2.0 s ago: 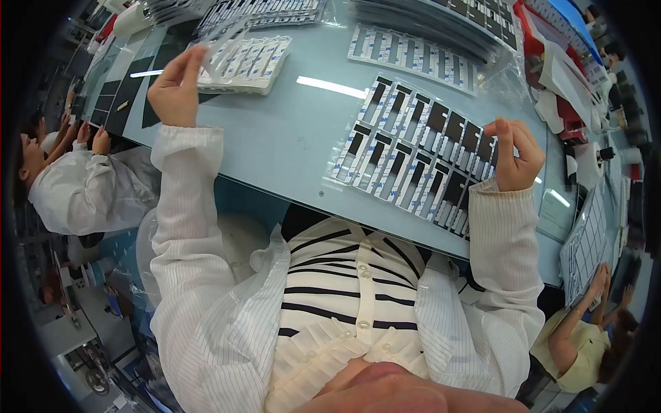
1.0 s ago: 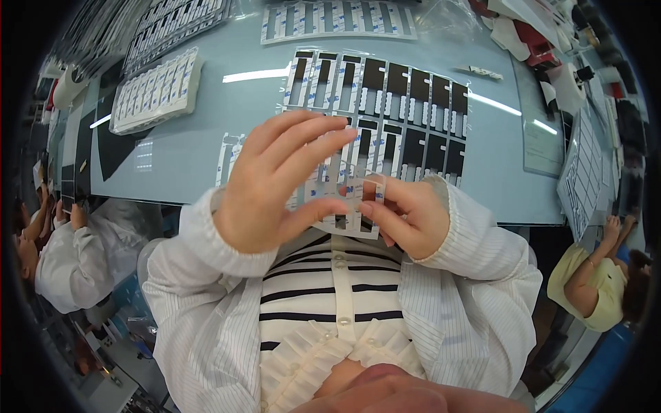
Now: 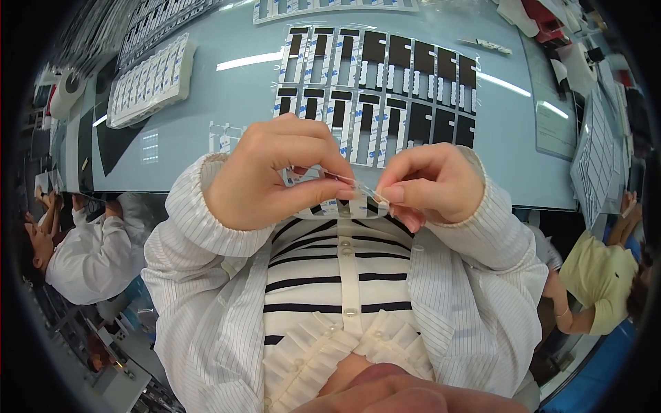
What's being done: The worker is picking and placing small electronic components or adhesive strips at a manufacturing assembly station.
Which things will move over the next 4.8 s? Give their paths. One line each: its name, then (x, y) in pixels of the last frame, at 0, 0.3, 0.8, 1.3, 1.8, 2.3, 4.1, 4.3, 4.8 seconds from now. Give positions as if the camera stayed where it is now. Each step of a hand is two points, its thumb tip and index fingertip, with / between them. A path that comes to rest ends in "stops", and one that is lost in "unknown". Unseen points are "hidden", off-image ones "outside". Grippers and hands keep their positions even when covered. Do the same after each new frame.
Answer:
translucent backing sheet of adhesive frames: (320, 201) (327, 230) (329, 209) (335, 177) (351, 148) (377, 196) (401, 208) stops
white 3M adhesive frame: (372, 199) (379, 222) (381, 202) (390, 209) (400, 262) (443, 144) hidden hidden (420, 140)
left hand: (342, 193)/(343, 181) (353, 219)/(355, 204) (355, 191)/(351, 176) (348, 154)/(337, 141) (344, 115)/(325, 112) (371, 180)/(363, 174) (386, 215)/(374, 202) stops
right hand: (387, 196)/(378, 194) (362, 200)/(353, 205) (408, 201)/(404, 181) (421, 211)/(412, 208) (428, 260)/(422, 273) (466, 129)/(462, 120) unknown

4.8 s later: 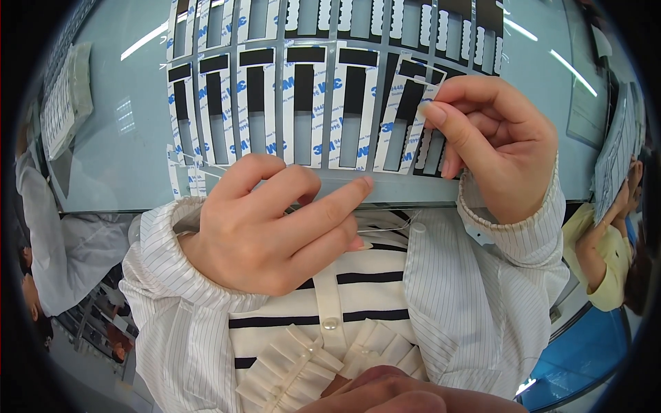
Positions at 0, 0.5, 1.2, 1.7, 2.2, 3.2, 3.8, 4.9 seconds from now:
translucent backing sheet of adhesive frames: (372, 225) (371, 226) (383, 226) (390, 226) (398, 228) (390, 222) (383, 219) (377, 223)
left hand: (351, 233)/(328, 221) (355, 228)/(321, 219) (373, 228)/(328, 226) (377, 228)/(338, 224) (373, 232)/(343, 222) (360, 228)/(343, 212) (350, 227)/(337, 211) (351, 222)/(358, 200)
right hand: (438, 115)/(435, 95) (436, 117)/(434, 94) (439, 119)/(437, 97) (443, 125)/(441, 102) (452, 112)/(455, 96) (448, 97)/(460, 83) (424, 147)/(425, 77) (403, 206)/(404, 146)

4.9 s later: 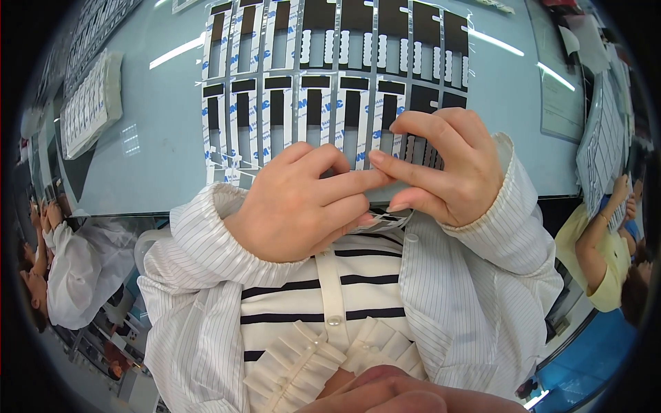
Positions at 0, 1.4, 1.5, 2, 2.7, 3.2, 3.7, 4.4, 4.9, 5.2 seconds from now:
translucent backing sheet of adhesive frames: (376, 219) (339, 239) (340, 238) (334, 185) (374, 205) (398, 212) stops
white 3M adhesive frame: hidden (384, 223) (385, 226) (400, 227) (501, 167) (428, 132) stops
left hand: (354, 220)/(359, 198) (344, 235)/(325, 219) (346, 232)/(329, 216) (307, 164)/(284, 154) (357, 189)/(349, 178) (374, 224)/(375, 212) (375, 224)/(370, 211) (376, 225)/(371, 213) (379, 220)/(362, 215) (381, 220)/(365, 215)
right hand: (395, 199)/(393, 151) (417, 211)/(404, 183) (413, 218)/(406, 196) (434, 223)/(432, 224) (535, 149)/(532, 127) (452, 125)/(445, 116) stops

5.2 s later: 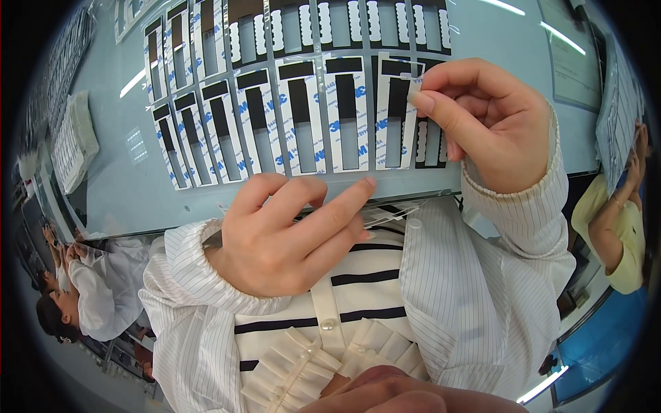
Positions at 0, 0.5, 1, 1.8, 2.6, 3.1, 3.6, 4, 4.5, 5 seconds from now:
translucent backing sheet of adhesive frames: (377, 216) (375, 216) (379, 219) (387, 211) (389, 209) (391, 208) (389, 209) (388, 212) (387, 211) (343, 228)
left hand: (353, 225)/(332, 221) (358, 227)/(332, 220) (363, 229)/(336, 222) (371, 225)/(355, 214) unknown
right hand: (425, 104)/(421, 86) (422, 103)/(418, 85) (420, 104)/(417, 86) (427, 115)/(426, 95) (431, 96)/(429, 87) (430, 97)/(433, 78) (425, 138)/(422, 87) (418, 117)/(414, 58) (397, 180)/(397, 113) (417, 217)/(401, 195)

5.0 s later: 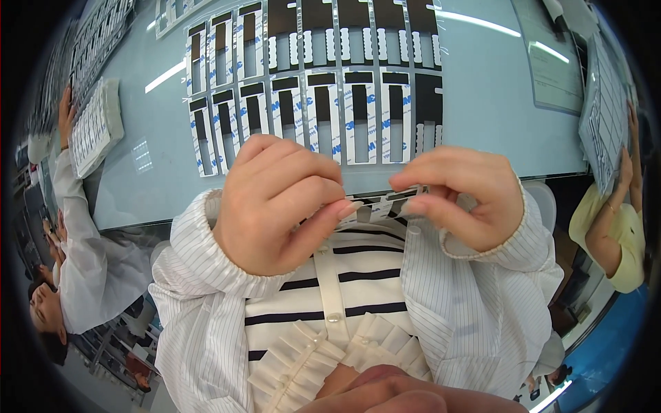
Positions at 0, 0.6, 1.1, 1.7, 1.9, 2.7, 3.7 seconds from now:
translucent backing sheet of adhesive frames: (356, 210) (348, 207) (344, 237) (339, 226) (335, 209) (396, 198) (412, 207)
white 3M adhesive frame: hidden hidden (384, 239) (384, 217) (394, 186) (509, 158) (436, 121)
left hand: (332, 209)/(327, 200) (333, 208)/(325, 196) (344, 247)/(342, 231) (324, 216)/(321, 202) (314, 192)/(309, 184) (380, 189)/(359, 180) (397, 221)/(377, 207)
right hand: (419, 201)/(405, 183) (422, 184)/(404, 183) (375, 219)/(363, 219) (408, 220)/(401, 196) (417, 199)/(411, 185) (547, 142)/(542, 117) (456, 110)/(449, 100)

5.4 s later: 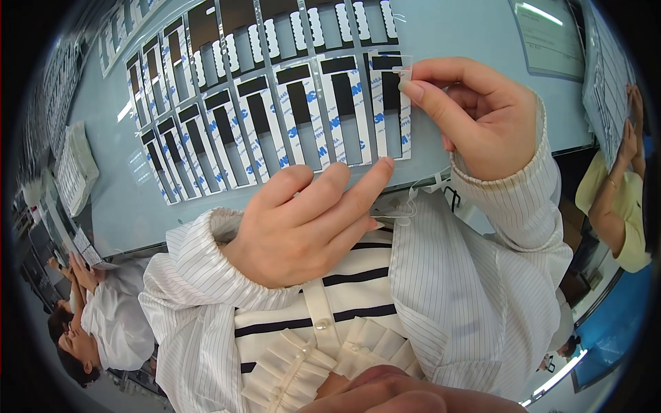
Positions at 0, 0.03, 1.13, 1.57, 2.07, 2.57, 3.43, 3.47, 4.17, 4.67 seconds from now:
translucent backing sheet of adhesive frames: (382, 213) (382, 213) (392, 206) (394, 205) (394, 204) (391, 200) (387, 200) (386, 200) (241, 220) (199, 191)
white 3M adhesive frame: hidden hidden hidden hidden hidden hidden hidden hidden (284, 209) (225, 171)
left hand: (371, 218)/(339, 214) (371, 218)/(340, 213) (370, 220)/(353, 208) (368, 222)/(354, 208) (364, 225)/(351, 207) (362, 223)/(367, 196) (363, 222)/(362, 198) (364, 221)/(362, 197) (219, 214)/(195, 209) (192, 186)/(169, 165)
right hand: (415, 91)/(409, 78) (415, 91)/(410, 77) (425, 95)/(422, 76) (421, 88)/(416, 73) (421, 85)/(417, 69) (412, 134)/(409, 82) (388, 127)/(379, 58) (390, 135)/(380, 67) (325, 184)/(299, 145) (221, 147)/(228, 151)

